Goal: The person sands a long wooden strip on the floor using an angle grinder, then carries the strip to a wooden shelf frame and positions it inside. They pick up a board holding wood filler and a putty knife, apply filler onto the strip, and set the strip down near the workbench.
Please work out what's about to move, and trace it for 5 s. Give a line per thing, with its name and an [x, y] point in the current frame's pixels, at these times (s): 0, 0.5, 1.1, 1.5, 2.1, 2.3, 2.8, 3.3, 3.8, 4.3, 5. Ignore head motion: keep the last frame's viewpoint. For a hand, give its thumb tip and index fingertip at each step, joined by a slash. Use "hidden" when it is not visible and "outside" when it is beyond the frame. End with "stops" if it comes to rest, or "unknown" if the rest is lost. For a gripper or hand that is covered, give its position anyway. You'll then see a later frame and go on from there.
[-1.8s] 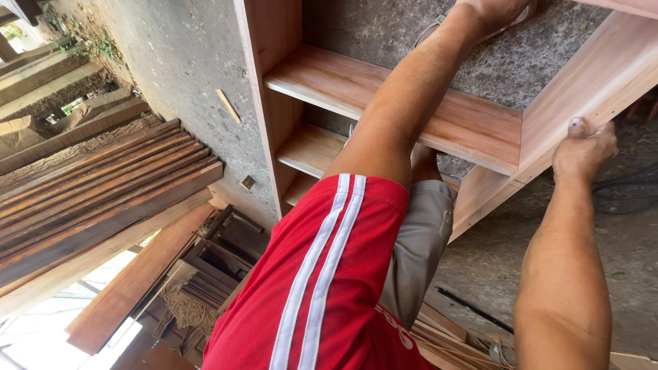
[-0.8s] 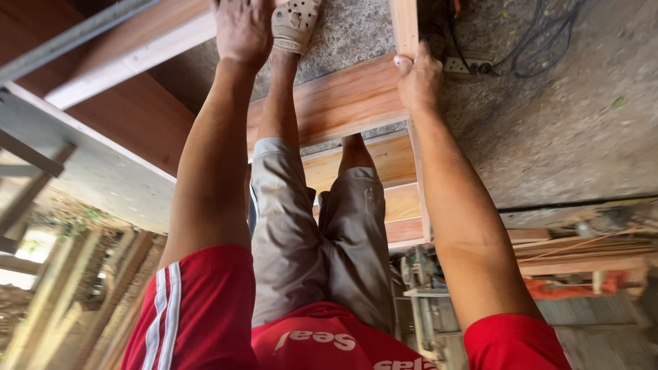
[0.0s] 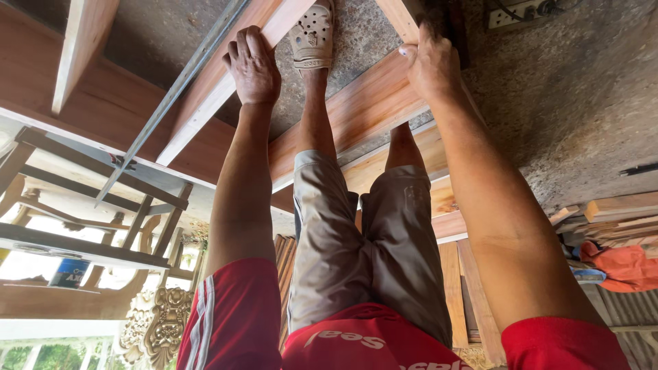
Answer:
long wooden strip: [234, 80] [232, 80] [276, 92] [224, 146] [258, 282] [312, 333] [375, 365] [346, 363] hidden hidden outside
left hand: [264, 43]/[256, 28] [262, 42]/[255, 31] [276, 119]/[263, 79] [203, 151]/[237, 137] [292, 293]/[277, 248] [382, 347]/[344, 281] outside/[421, 294] outside/[383, 298] unknown
right hand: [408, 46]/[424, 26] [405, 47]/[421, 33] [403, 58]/[438, 21] [433, 186]/[449, 174] [496, 319]/[490, 293] [523, 342]/[517, 315] [460, 341]/[447, 321] [421, 342]/[407, 321] [411, 341]/[403, 320] [405, 328]/[395, 307] outside

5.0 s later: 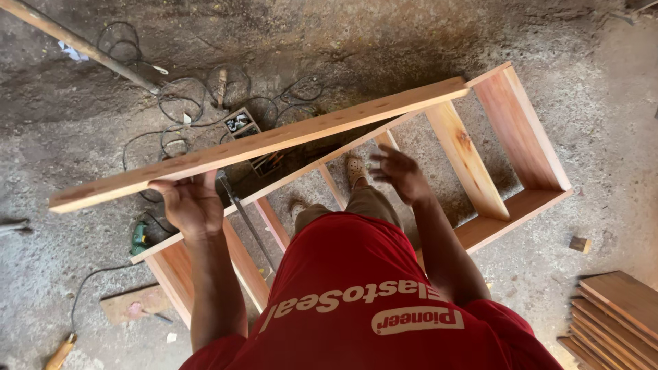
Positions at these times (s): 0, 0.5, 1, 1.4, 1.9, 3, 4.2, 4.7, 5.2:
long wooden strip: [262, 144] [259, 167] [251, 173] [263, 179] [274, 161] [274, 207] [276, 217] [185, 228] [283, 256]
left hand: [149, 184]/[165, 162] [161, 202]/[171, 174] [169, 206]/[182, 188] [189, 216]/[191, 208] unknown
right hand: [383, 165]/[382, 145] [378, 149]/[372, 123] [372, 142]/[366, 142] [364, 138]/[361, 135] [316, 98]/[303, 93] [261, 91]/[257, 100] [257, 95]/[242, 99] [276, 237]/[247, 251] [273, 211]/[254, 214]

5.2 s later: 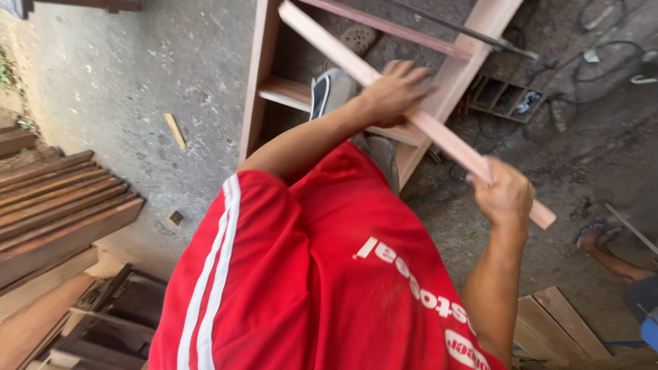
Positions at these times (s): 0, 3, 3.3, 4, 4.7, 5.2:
long wooden strip: [416, 115] [360, 43] [396, 44] [391, 45] [401, 49] [385, 40]
left hand: [406, 126]/[437, 87] [318, 33]/[321, 19] [369, 51]/[384, 31] [376, 48]/[384, 38] [396, 55]/[405, 45] [396, 59]/[408, 44]

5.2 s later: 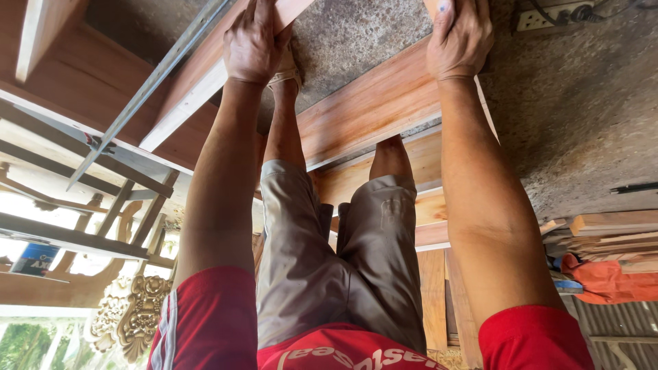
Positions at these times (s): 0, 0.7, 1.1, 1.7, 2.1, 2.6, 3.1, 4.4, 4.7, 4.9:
long wooden strip: [224, 70] [219, 76] [215, 80] [198, 98] [203, 81] [207, 77] stops
long metal bar clamp: [164, 70] [164, 70] [164, 70] [164, 70] [164, 70] [164, 70] [164, 70] [98, 35] hidden hidden
left hand: [288, 23]/outside [294, 24]/outside [281, 31]/[277, 8] [267, 59]/[237, 22] [241, 100]/[214, 61] [241, 154]/[229, 133] [268, 209]/[253, 196] [138, 59]/[135, 40] unknown
right hand: outside [452, 1]/outside outside outside [438, 108]/[467, 73] [396, 171]/[400, 149] [551, 172]/[566, 148] outside outside outside

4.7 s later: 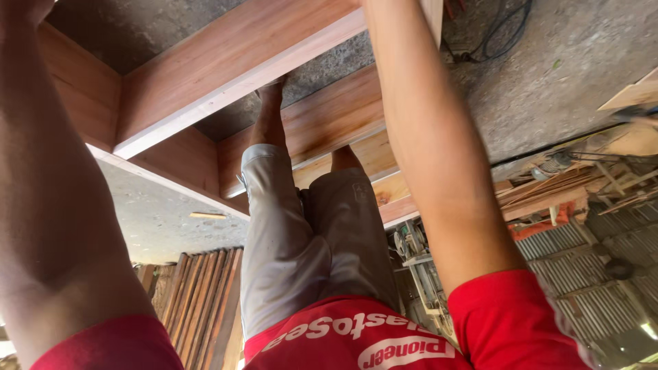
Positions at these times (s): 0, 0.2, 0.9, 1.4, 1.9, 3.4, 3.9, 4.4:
right hand: outside [369, 4]/outside [395, 148]/[396, 150] [464, 181]/[464, 170] [332, 215]/[338, 193] [107, 246]/[122, 216] outside outside

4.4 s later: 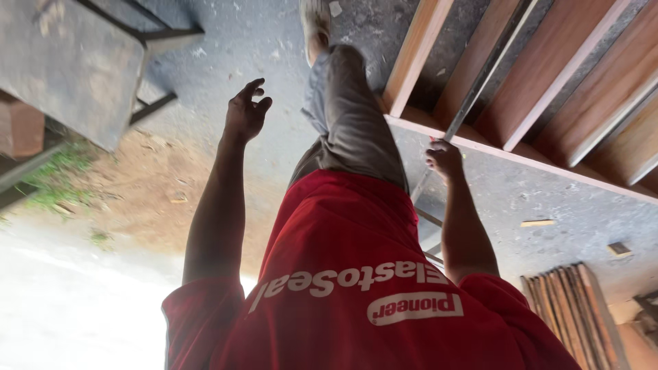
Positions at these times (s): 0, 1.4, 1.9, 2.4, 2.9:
board with wood filler: hidden outside outside [237, 53] [313, 205]
putty knife: hidden [357, 22] [312, 109] [293, 204] [300, 278]
left hand: [266, 102]/[258, 82] outside outside [180, 64]/[188, 56] [253, 196]/[258, 196]
right hand: [424, 149]/[427, 144] [349, 26]/[352, 20] [312, 118]/[307, 118] [291, 211]/[290, 207] [298, 280]/[296, 271]

